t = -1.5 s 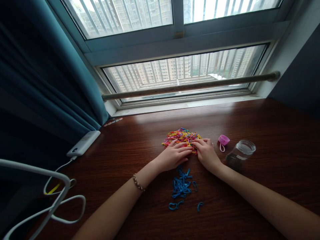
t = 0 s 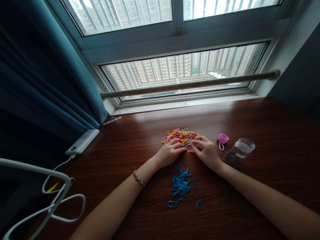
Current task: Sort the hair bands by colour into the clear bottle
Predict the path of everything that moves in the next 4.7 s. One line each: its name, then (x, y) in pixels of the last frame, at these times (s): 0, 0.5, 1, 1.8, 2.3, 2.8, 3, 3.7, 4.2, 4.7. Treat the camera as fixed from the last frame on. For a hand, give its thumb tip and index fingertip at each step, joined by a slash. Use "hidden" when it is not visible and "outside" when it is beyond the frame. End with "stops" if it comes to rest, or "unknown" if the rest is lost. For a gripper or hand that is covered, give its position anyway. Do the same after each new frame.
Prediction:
blue hair band: hidden hidden hidden hidden (181, 144) (186, 161) (185, 170) hidden hidden hidden
left hand: (182, 152)/(187, 151) (182, 151)/(187, 149) (181, 149)/(181, 150) (180, 145)/(182, 144) (181, 145)/(181, 143) (185, 161)/(186, 160) (186, 169)/(187, 168) (177, 142)/(177, 143) stops
right hand: (194, 145)/(191, 144) (196, 143)/(191, 144) (195, 144)/(191, 143) (197, 142)/(192, 137) (187, 168)/(180, 166) (198, 143)/(194, 141) (201, 142)/(197, 140) (198, 144)/(194, 141) (199, 143)/(194, 139) (196, 145)/(193, 142)

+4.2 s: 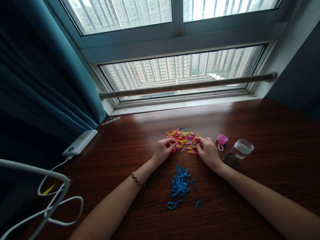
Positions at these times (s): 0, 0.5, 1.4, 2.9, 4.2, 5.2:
pile of multicoloured hair bands: (183, 139) (183, 139) (187, 140) (175, 143) stops
left hand: (177, 144)/(177, 144) (177, 144)/(177, 144) (181, 145)/(183, 132) (172, 140)/(174, 137) (165, 144)/(165, 143) (165, 142)/(165, 141)
right hand: (198, 144)/(194, 140) (195, 146)/(192, 143) (182, 166)/(176, 165) (181, 171)/(179, 172) (184, 158)/(181, 159) (180, 135)/(177, 135)

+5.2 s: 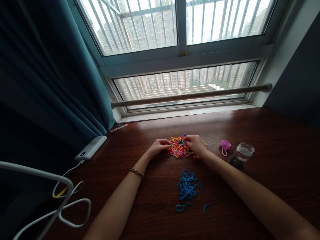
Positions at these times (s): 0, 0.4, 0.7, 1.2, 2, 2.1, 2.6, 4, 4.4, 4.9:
blue hair band: (182, 142) (184, 170) hidden hidden hidden hidden hidden hidden hidden hidden
left hand: (172, 147)/(172, 146) (172, 147)/(173, 145) (172, 146)/(172, 145) (184, 177)/(185, 176) (181, 149)/(183, 143) (181, 149)/(183, 143) (181, 149)/(182, 145) (176, 145)/(178, 144) (177, 146)/(180, 144) (182, 151)/(183, 150)
right hand: (186, 140)/(182, 141) (184, 164)/(182, 168) (188, 142)/(185, 143) (195, 138)/(190, 134) (196, 139)/(191, 135) (197, 138)/(192, 134) (193, 136)/(192, 136) (197, 140)/(188, 135) (201, 138)/(195, 134) (199, 138)/(195, 138)

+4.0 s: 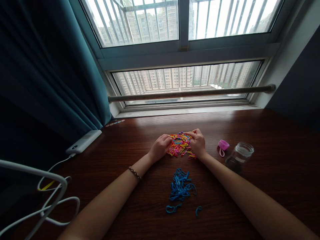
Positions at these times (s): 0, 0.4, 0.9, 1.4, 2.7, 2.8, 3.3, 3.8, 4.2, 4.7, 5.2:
blue hair band: hidden hidden hidden hidden hidden hidden hidden (181, 140) (180, 169) hidden hidden
left hand: (172, 143)/(174, 142) (172, 144)/(175, 142) (177, 149)/(178, 149) (179, 185)/(181, 183) (173, 144)/(176, 142) (174, 145)/(177, 144) (174, 146)/(177, 146) (172, 143)/(175, 141) (168, 144)/(172, 142) (169, 146)/(175, 146) (170, 140)/(171, 140)
right hand: (194, 138)/(185, 133) (198, 137)/(193, 132) (196, 137)/(192, 136) (193, 139)/(192, 138) (186, 139)/(182, 140) (185, 142)/(180, 143) (187, 144)/(181, 146) (181, 142)/(183, 142) (183, 166)/(180, 166) (188, 133)/(184, 133) (183, 142)/(177, 141)

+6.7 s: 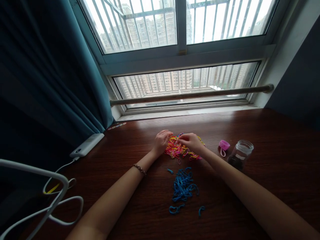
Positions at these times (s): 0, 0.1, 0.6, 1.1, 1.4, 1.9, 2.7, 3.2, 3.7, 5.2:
left hand: (171, 135)/(174, 135) (174, 135)/(178, 134) (178, 137)/(181, 137) (174, 137)/(175, 136) (175, 137)/(176, 137) (172, 134)/(174, 134) (185, 166)/(189, 164) (174, 139)/(175, 139) (175, 141)/(176, 141) (184, 149)/(184, 148)
right hand: (180, 141)/(178, 142) (186, 133)/(183, 132) (188, 135)/(184, 136) (189, 135)/(186, 136) (187, 135)/(185, 136) (184, 136)/(184, 141) (192, 137)/(189, 139) (191, 135)/(190, 135) (190, 133)/(188, 135) (196, 135)/(193, 133)

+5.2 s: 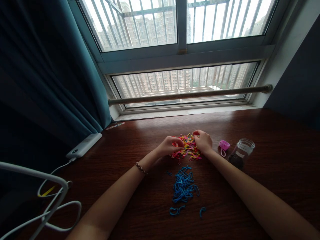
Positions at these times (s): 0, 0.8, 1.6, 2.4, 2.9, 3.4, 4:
left hand: (184, 150)/(184, 148) (181, 146)/(188, 139) (176, 141)/(180, 139) (170, 137)/(175, 138) (175, 142)/(178, 144) (177, 143)/(177, 143) (176, 141)/(175, 141)
right hand: (196, 135)/(193, 134) (188, 139)/(186, 137) (187, 142)/(185, 138) (189, 137)/(186, 135) stops

